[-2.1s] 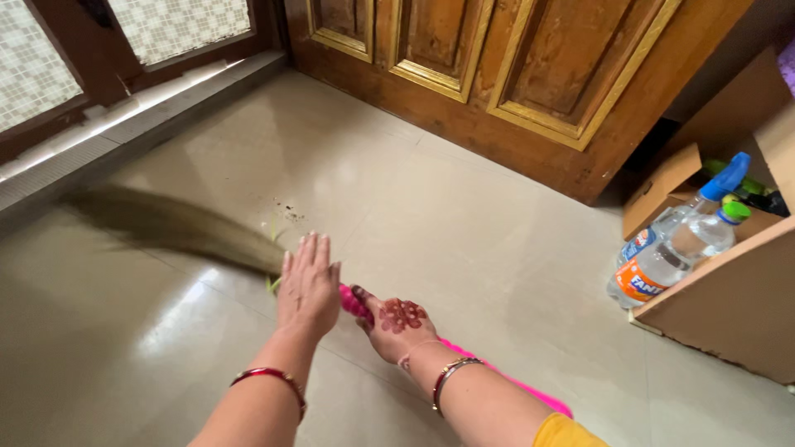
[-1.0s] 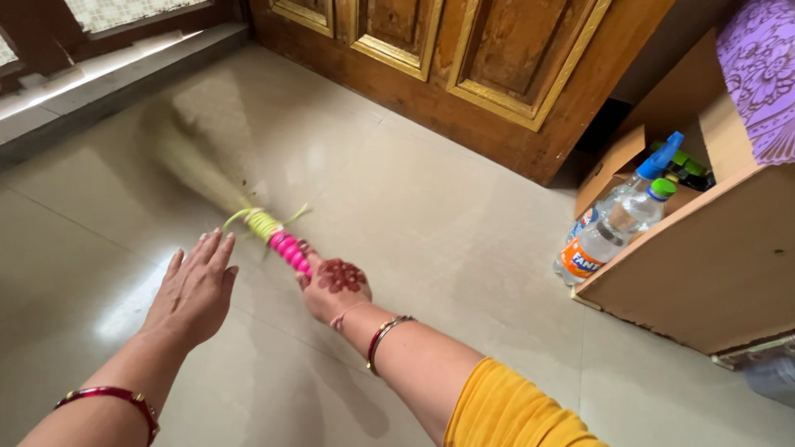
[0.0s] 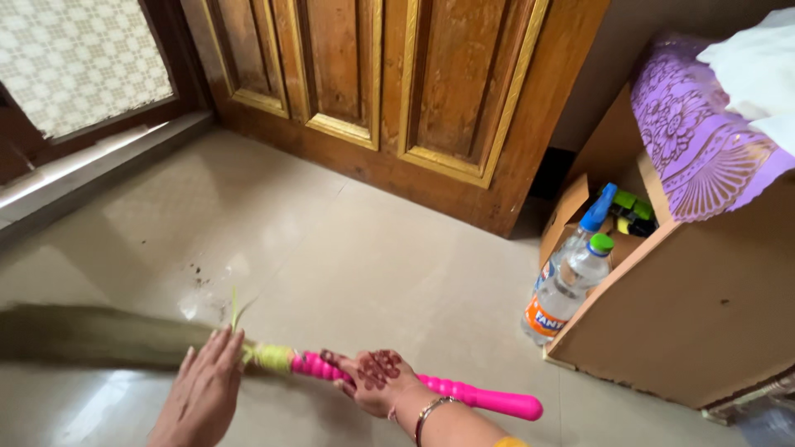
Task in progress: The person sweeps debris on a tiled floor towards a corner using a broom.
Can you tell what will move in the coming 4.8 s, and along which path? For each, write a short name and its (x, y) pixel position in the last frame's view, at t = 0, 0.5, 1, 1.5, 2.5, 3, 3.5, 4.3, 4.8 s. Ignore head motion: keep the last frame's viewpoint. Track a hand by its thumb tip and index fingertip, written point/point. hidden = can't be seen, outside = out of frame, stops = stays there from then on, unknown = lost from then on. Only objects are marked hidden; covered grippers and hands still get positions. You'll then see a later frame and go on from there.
grass broom with pink handle: (263, 356) (305, 287) (192, 327) (200, 309) (223, 311) (229, 319) (211, 318) (207, 335) (255, 358)
left hand: (238, 365)/(237, 330) (238, 357)/(233, 326) (184, 342)/(179, 305) (155, 356)/(149, 321) (207, 366)/(205, 328) (210, 365)/(212, 331) (218, 354)/(218, 322) (244, 361)/(248, 327) (246, 362)/(249, 327)
right hand: (337, 381)/(325, 348) (350, 330)/(345, 302) (241, 364)/(231, 332) (238, 356)/(242, 325) (277, 353)/(271, 322) (285, 350)/(278, 324) (257, 366)/(260, 337) (278, 379)/(283, 350) (307, 383)/(301, 348)

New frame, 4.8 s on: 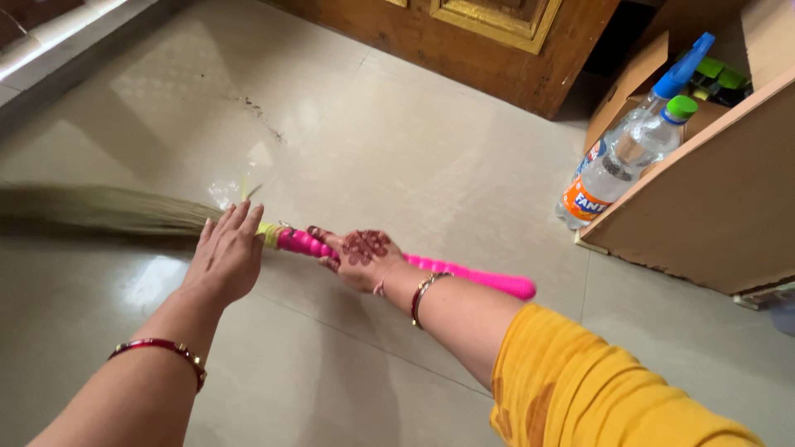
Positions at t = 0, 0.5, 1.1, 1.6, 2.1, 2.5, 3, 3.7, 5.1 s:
grass broom with pink handle: (266, 235) (278, 163) (266, 203) (283, 155) (329, 177) (278, 168) (320, 184) (325, 180) (268, 179)
left hand: (258, 239)/(257, 206) (251, 236)/(249, 205) (247, 231)/(244, 198) (246, 230)/(243, 198) (244, 234)/(239, 205) (248, 236)/(243, 205) (248, 236)/(242, 207) (253, 237)/(248, 206) (239, 241)/(233, 215)
right hand: (320, 261)/(312, 228) (325, 198)/(324, 175) (322, 235)/(315, 205) (322, 207)/(330, 175) (330, 225)/(346, 218) (292, 219)/(310, 201) (318, 235)/(337, 222) (323, 230)/(341, 213) (301, 231)/(311, 205)

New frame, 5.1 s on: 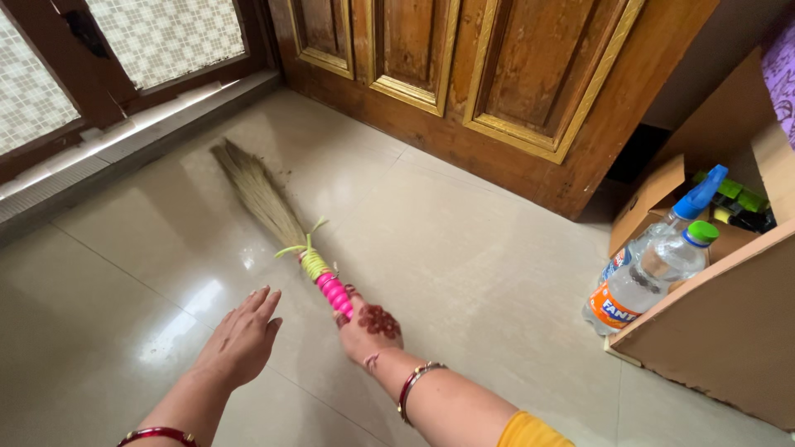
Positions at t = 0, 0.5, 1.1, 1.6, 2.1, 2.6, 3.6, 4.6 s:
grass broom with pink handle: (312, 262) (319, 269) (300, 254) (272, 230) (294, 287) (325, 232) (329, 222) (334, 241)
left hand: (277, 318)/(275, 292) (290, 314)/(288, 285) (278, 280)/(273, 237) (303, 263)/(297, 229) (291, 256)/(288, 225) (283, 263)/(283, 230) (263, 270)/(262, 239) (269, 263)/(270, 232)
right hand: (337, 313)/(347, 287) (354, 310)/(355, 285) (325, 293)/(329, 280) (320, 288)/(329, 273) (344, 317)/(325, 290) (351, 281)/(354, 264) (331, 273)/(352, 251) (333, 289)/(348, 272)

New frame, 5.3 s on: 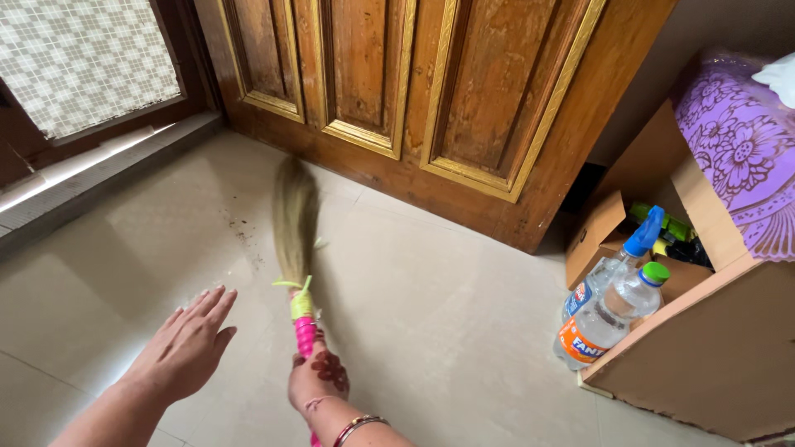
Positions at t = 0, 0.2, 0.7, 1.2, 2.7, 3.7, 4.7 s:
grass broom with pink handle: (301, 304) (267, 307) (316, 301) (307, 297) (292, 331) (279, 321) (317, 339)
left hand: (231, 329)/(229, 291) (228, 331)/(226, 291) (217, 332)/(216, 295) (209, 336)/(208, 299) (209, 352)/(206, 315) (232, 362)/(230, 325) (272, 366)/(270, 334)
right hand: (299, 355)/(312, 344) (271, 359)/(284, 343) (318, 350)/(329, 339) (309, 352)/(325, 329) (286, 369)/(305, 359) (297, 382)/(313, 353) (364, 374)/(358, 344)

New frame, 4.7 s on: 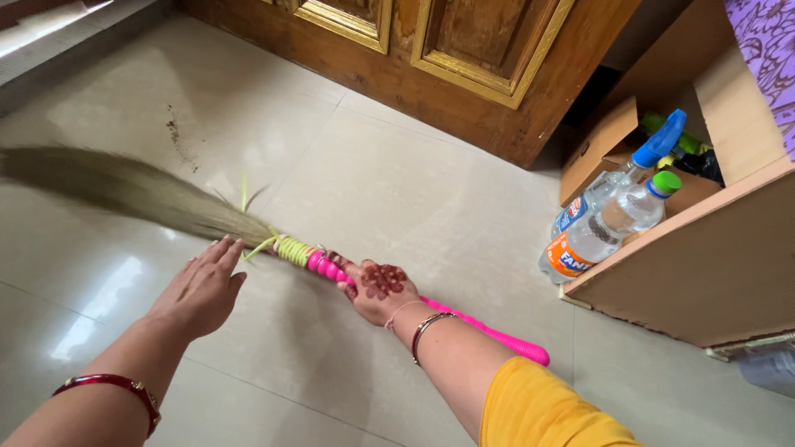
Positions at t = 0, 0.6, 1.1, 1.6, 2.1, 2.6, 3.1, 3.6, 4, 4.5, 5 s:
grass broom with pink handle: (289, 248) (283, 198) (301, 207) (269, 220) (296, 213) (248, 259) (301, 225) (287, 201) (279, 202) (270, 202) (217, 199)
left hand: (241, 275)/(238, 242) (231, 268)/(228, 237) (233, 264)/(229, 234) (227, 251)/(224, 220) (216, 256)/(213, 224) (224, 248)/(220, 216) (203, 256)/(198, 222) (204, 242)/(197, 207) (196, 255)/(186, 216) (169, 247)/(158, 208) (182, 227)/(173, 191)
right hand: (341, 284)/(336, 255) (324, 248)/(326, 221) (340, 245)/(339, 218) (313, 268)/(314, 239) (337, 249)/(334, 224) (311, 293)/(309, 268) (343, 265)/(346, 246) (286, 253)/(306, 231) unknown

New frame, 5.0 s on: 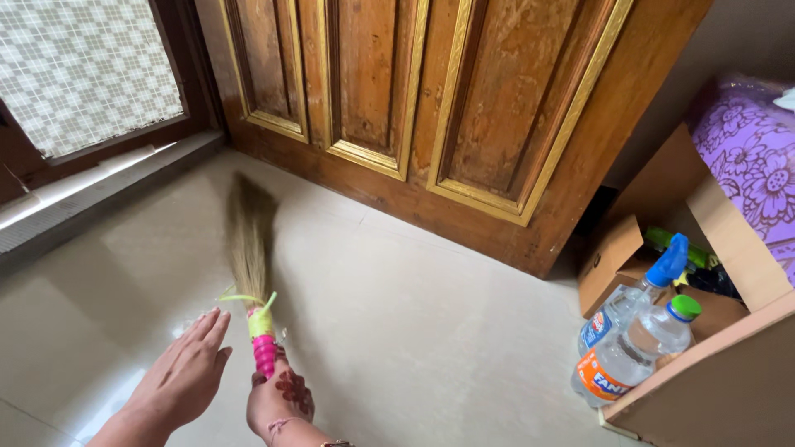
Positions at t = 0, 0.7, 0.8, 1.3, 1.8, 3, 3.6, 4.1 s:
grass broom with pink handle: (260, 322) (290, 344) (287, 331) (268, 368) (269, 328) (268, 366) (284, 322) (273, 359)
left hand: (226, 351)/(221, 315) (237, 358)/(236, 322) (246, 365)/(245, 328) (261, 371)/(258, 336) (254, 373)/(250, 335) (259, 375)/(261, 339) (251, 380)/(251, 346) (263, 375)/(261, 340)
right hand: (260, 378)/(273, 363) (331, 385)/(325, 353) (325, 374)/(320, 342) (313, 400)/(301, 369) (301, 375)/(301, 349) (316, 398)/(308, 384) (321, 368)/(320, 350) (318, 390)/(312, 374)

